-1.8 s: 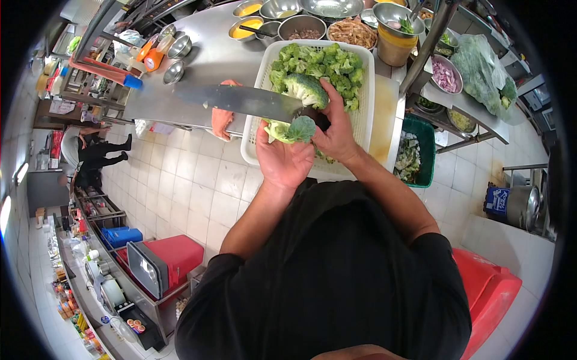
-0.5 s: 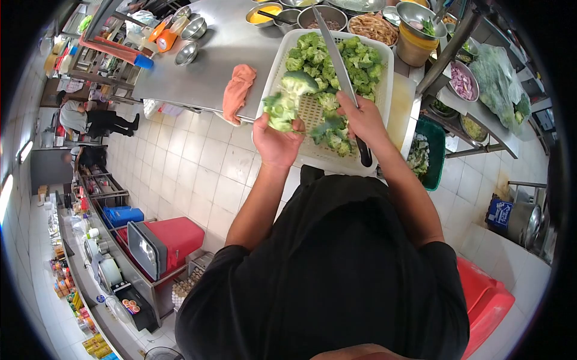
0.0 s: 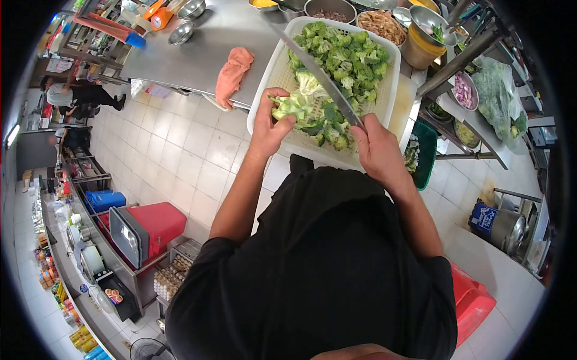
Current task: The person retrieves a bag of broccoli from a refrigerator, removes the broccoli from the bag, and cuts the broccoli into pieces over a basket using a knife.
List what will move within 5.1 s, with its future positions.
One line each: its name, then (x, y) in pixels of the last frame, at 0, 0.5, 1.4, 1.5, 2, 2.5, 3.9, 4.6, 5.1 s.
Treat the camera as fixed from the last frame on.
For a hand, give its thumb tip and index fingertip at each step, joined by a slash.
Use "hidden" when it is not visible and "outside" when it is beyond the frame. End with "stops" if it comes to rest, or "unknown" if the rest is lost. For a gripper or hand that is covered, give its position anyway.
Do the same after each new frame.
large black-handled knife: (332, 90) (324, 100) (293, 102) (292, 101) (409, 107) (483, 189) (419, 127) (347, 93) (329, 90)
broccoli stalk with leaves: (291, 107) (294, 110) (276, 117) (276, 117) (281, 104) (424, 123) hidden hidden hidden
large broccoli floret: hidden hidden (290, 91) (290, 91) (290, 91) (290, 91) (299, 109) (328, 102) (323, 103)
left hand: (291, 119)/(285, 96) (296, 124)/(290, 99) (279, 125)/(273, 109) (279, 123)/(273, 108) (285, 116)/(272, 96) (417, 140)/(429, 111) (300, 109)/(295, 97) (315, 97)/(317, 90) (319, 102)/(317, 91)
right hand: (354, 129)/(364, 127) (350, 136)/(361, 134) (313, 121)/(324, 119) (311, 119)/(321, 116) (400, 115)/(400, 120) (472, 190)/(470, 192) (411, 158)/(407, 150) (364, 104)/(351, 101) (345, 104)/(336, 101)

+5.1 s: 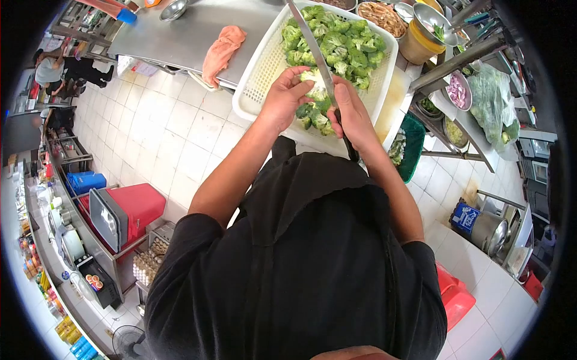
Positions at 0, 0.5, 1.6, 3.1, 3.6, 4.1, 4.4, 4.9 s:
large black-handled knife: (323, 70) (316, 71) (325, 66) (423, 174) (439, 232) (454, 225) (467, 215) (483, 199)
large broccoli floret: (315, 84) (307, 84) (306, 73) hidden hidden hidden hidden hidden
left hand: (311, 82)/(310, 71) (306, 82)/(304, 70) (267, 88)/(261, 76) (275, 102)/(268, 84) (448, 206)/(462, 179) (453, 143)/(457, 129) (464, 134)/(471, 127) (516, 161)/(518, 155)
right hand: (340, 84)/(329, 82) (332, 84)/(323, 84) (335, 56)/(321, 77) (416, 214)/(442, 209) (423, 251)/(440, 249) (443, 238)/(450, 234) (456, 227)/(458, 224) (476, 212)/(476, 207)

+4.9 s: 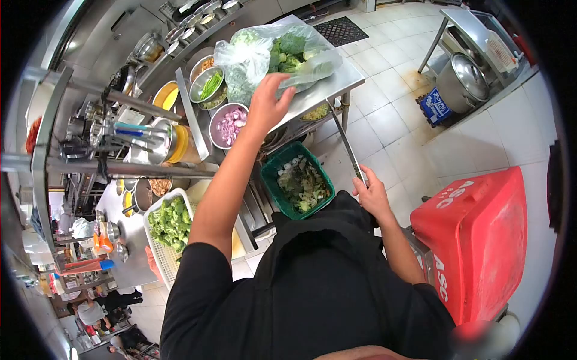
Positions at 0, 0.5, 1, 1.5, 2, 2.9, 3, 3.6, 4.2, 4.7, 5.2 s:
large black-handled knife: (350, 153) (369, 123) (364, 115) (361, 116) (364, 110) (226, 188) (204, 214) (162, 275) (172, 273) (185, 286) (186, 289)
whole broccoli head: hidden hidden (327, 22) (327, 22) (320, 29) (192, 317) (177, 345) (149, 344) (147, 314) (138, 327) (141, 335)
left hand: (292, 90)/(287, 79) (282, 60)/(263, 43) (254, 69)/(248, 60) (281, 71)/(284, 59) (282, 68)/(267, 53) (246, 230)/(228, 222) (226, 253)/(209, 244) (174, 301)/(177, 296) (172, 289)/(175, 286) (165, 288)/(167, 287) (165, 292)/(168, 291)
right hand: (355, 180)/(358, 167) (378, 146)/(377, 140) (372, 136)/(370, 132) (369, 141)/(366, 135) (370, 135)/(367, 135) (253, 200)/(256, 217) (229, 225)/(236, 238) (172, 283)/(183, 281) (184, 274)/(186, 266) (194, 291)/(196, 281) (192, 294)/(193, 284)

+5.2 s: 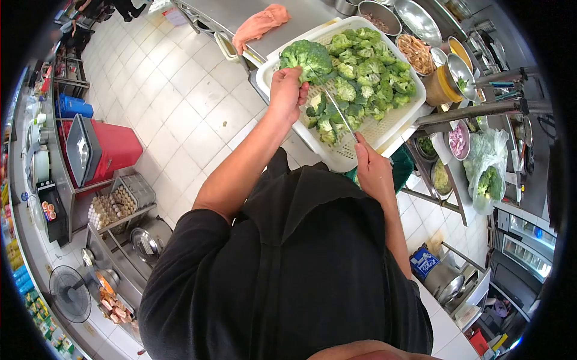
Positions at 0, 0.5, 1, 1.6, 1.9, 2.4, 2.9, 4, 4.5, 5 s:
large black-handled knife: (345, 122) (353, 129) (348, 118) (352, 133) (348, 134) (343, 131) (361, 134) (368, 115) stops
whole broccoli head: (306, 61) (299, 61) (304, 69) (305, 78) (311, 85) (311, 93) (309, 85) (305, 85) (309, 91) (308, 89)
left hand: (299, 69)/(296, 71) (291, 65)/(280, 63) (296, 77)/(286, 73) (298, 83)/(286, 75) (304, 91)/(292, 81) (306, 98)/(294, 87) (302, 86)/(290, 79) (298, 89)/(302, 77) (306, 82)/(299, 76) (303, 87)/(304, 75)
right hand: (360, 145)/(359, 135) (369, 153)/(366, 154) (369, 146)/(369, 136) (373, 162)/(367, 155) (370, 164)/(366, 153) (362, 153)/(358, 160) (380, 158)/(373, 178) (384, 138)/(370, 152) stops

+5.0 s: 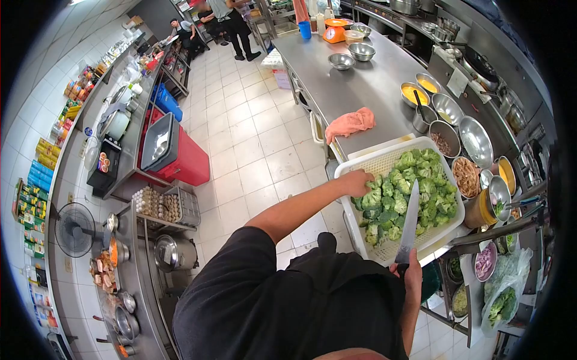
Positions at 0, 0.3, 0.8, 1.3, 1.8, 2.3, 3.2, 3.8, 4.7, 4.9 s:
large black-handled knife: (408, 227) (409, 226) (411, 228) (412, 229) (412, 230) (415, 232) (398, 228) (393, 240) (389, 241) (393, 233)
whole broccoli head: (371, 194) (370, 196) (367, 199) (366, 201) (367, 202) (368, 203) (380, 172) (387, 179) (388, 187) (390, 179)
left hand: (367, 191)/(371, 181) (360, 193)/(371, 183) (365, 194)/(368, 184) (374, 190)/(369, 183) (376, 194)/(366, 187) (373, 191)/(365, 187) (367, 162)/(366, 165) (372, 173)/(376, 176) (374, 181)/(378, 187) (378, 178)/(381, 183)
right hand: (416, 247)/(400, 259) (416, 250)/(398, 267) (417, 248)/(400, 256) (418, 248)/(399, 255) (419, 250)/(400, 255) (419, 252)/(400, 257) (400, 258)/(398, 248) (396, 272)/(396, 263) (392, 266)/(393, 259) (394, 262)/(398, 253)

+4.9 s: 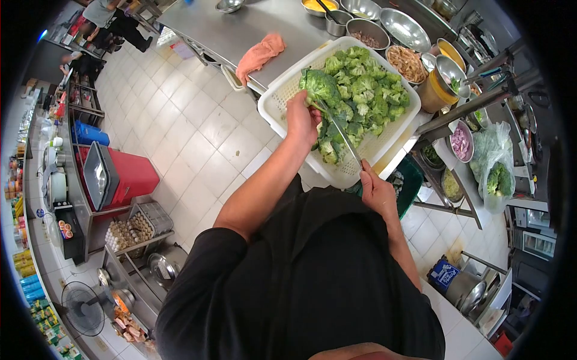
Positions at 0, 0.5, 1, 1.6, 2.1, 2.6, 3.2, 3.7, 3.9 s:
large black-handled knife: (348, 142) (349, 147) (341, 139) (333, 136) (338, 133) (356, 152) (350, 151) (356, 153) (356, 152)
whole broccoli head: (319, 88) (316, 88) (305, 87) (297, 94) (304, 94) (307, 97) (311, 98) (318, 97) (324, 99)
left hand: (305, 93)/(310, 96) (303, 95)/(307, 98) (295, 97)/(291, 95) (290, 99)/(286, 100) (298, 100)/(293, 100) (301, 106)/(291, 101) (298, 111)/(293, 102) (304, 112)/(300, 104) (308, 115)/(304, 106)
right hand: (364, 173)/(364, 162) (361, 168)/(355, 170) (360, 167)/(358, 157) (352, 155)/(349, 150) (354, 150)/(353, 164) (375, 172)/(372, 188) (370, 179)/(366, 172) (374, 182)/(373, 171) (375, 182)/(374, 171)

